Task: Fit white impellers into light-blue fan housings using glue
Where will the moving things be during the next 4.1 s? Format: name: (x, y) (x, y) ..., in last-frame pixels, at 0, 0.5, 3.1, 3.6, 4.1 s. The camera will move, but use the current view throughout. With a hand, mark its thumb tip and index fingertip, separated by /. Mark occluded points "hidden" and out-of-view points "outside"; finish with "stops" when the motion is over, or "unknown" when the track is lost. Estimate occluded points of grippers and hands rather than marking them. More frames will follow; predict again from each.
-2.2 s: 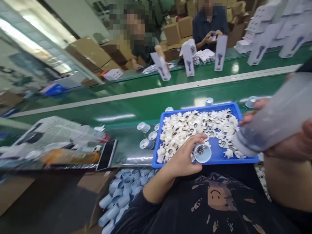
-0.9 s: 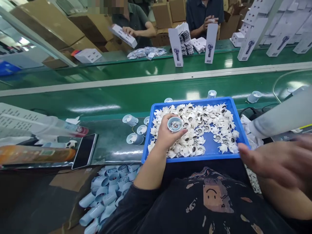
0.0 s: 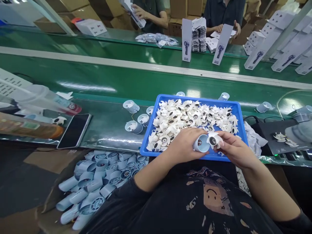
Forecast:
translucent glue bottle: (300, 133) (300, 133) hidden hidden (283, 138)
light-blue fan housing: (202, 144) (199, 151) (164, 91) stops
light-blue fan housing: hidden hidden hidden (111, 168) (212, 156)
left hand: (208, 151)/(207, 135) (201, 149)/(206, 139) (139, 155)/(135, 154) (125, 162)/(106, 160) (222, 165)/(222, 148)
right hand: (217, 142)/(210, 137) (197, 147)/(199, 147) unknown

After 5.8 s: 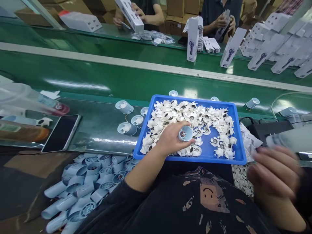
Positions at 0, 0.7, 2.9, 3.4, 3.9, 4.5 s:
translucent glue bottle: (292, 140) (292, 140) hidden hidden (280, 132) (298, 135)
light-blue fan housing: (186, 134) (190, 131) (152, 93) stops
light-blue fan housing: hidden hidden hidden (104, 173) (204, 155) (218, 164)
left hand: (195, 140)/(191, 126) (195, 140)/(190, 123) (140, 150)/(137, 147) (112, 167)/(104, 162) (214, 167)/(212, 145) (231, 170)/(223, 157)
right hand: (235, 137)/(231, 130) (216, 128)/(215, 125) unknown

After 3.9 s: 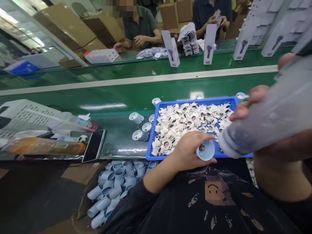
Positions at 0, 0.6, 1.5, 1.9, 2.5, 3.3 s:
translucent glue bottle: (268, 116) (279, 115) (280, 117) (278, 115) stops
light-blue fan housing: (206, 150) (221, 158) (209, 140) (174, 127) (182, 131) (198, 146)
white impeller: hidden hidden hidden hidden (227, 130) (200, 143)
left hand: (217, 161)/(213, 140) (235, 163)/(226, 151) (216, 151)/(211, 130) (183, 133)/(173, 117) (188, 139)/(179, 121) (207, 150)/(204, 137)

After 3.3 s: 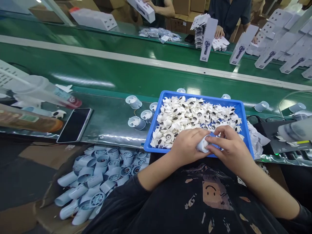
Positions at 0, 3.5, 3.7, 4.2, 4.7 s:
translucent glue bottle: (296, 131) (285, 130) (293, 132) (286, 130) (294, 135)
light-blue fan housing: (204, 144) (174, 92) stops
light-blue fan housing: hidden (216, 149) (222, 158) (218, 152) (189, 130)
left hand: (213, 149)/(211, 135) (226, 162)/(230, 141) (242, 165)/(236, 154) (233, 164)/(234, 139) (204, 134)/(198, 121)
right hand: (209, 144)/(206, 140) outside/(300, 86) outside/(295, 97) outside/(305, 104) (244, 145)/(236, 141)

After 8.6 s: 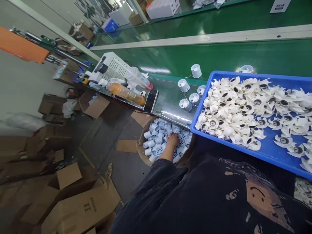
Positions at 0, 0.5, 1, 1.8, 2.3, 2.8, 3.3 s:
light-blue fan housing: hidden (148, 126) hidden outside (240, 108) (243, 110) (274, 153)
left hand: (180, 138)/(177, 134) (158, 120)/(150, 114) outside (274, 151)/(284, 124) (241, 120)/(230, 100) (246, 126)/(235, 104) (259, 154)/(263, 141)

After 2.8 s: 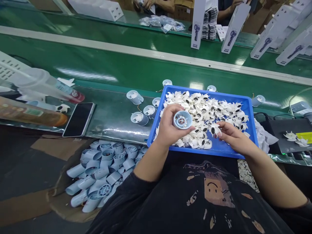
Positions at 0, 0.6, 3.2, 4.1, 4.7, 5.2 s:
translucent glue bottle: (299, 128) (299, 128) outside (287, 139) stops
light-blue fan housing: (183, 120) (209, 149) (154, 79) stops
light-blue fan housing: hidden hidden (219, 152) (153, 132) (169, 134) (181, 140)
left hand: (197, 130)/(185, 113) (210, 151)/(210, 139) (232, 162)/(232, 143) (168, 135)/(155, 120) (180, 141)/(166, 125) (189, 150)/(184, 131)
right hand: (216, 133)/(212, 129) (209, 147)/(205, 145) unknown

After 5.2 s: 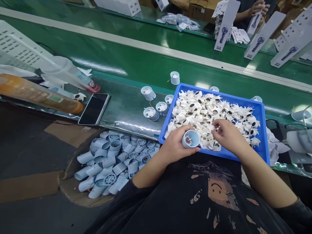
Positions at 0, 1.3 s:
light-blue fan housing: (191, 139) (128, 109)
left hand: (198, 149)/(195, 131) (121, 126)/(117, 119)

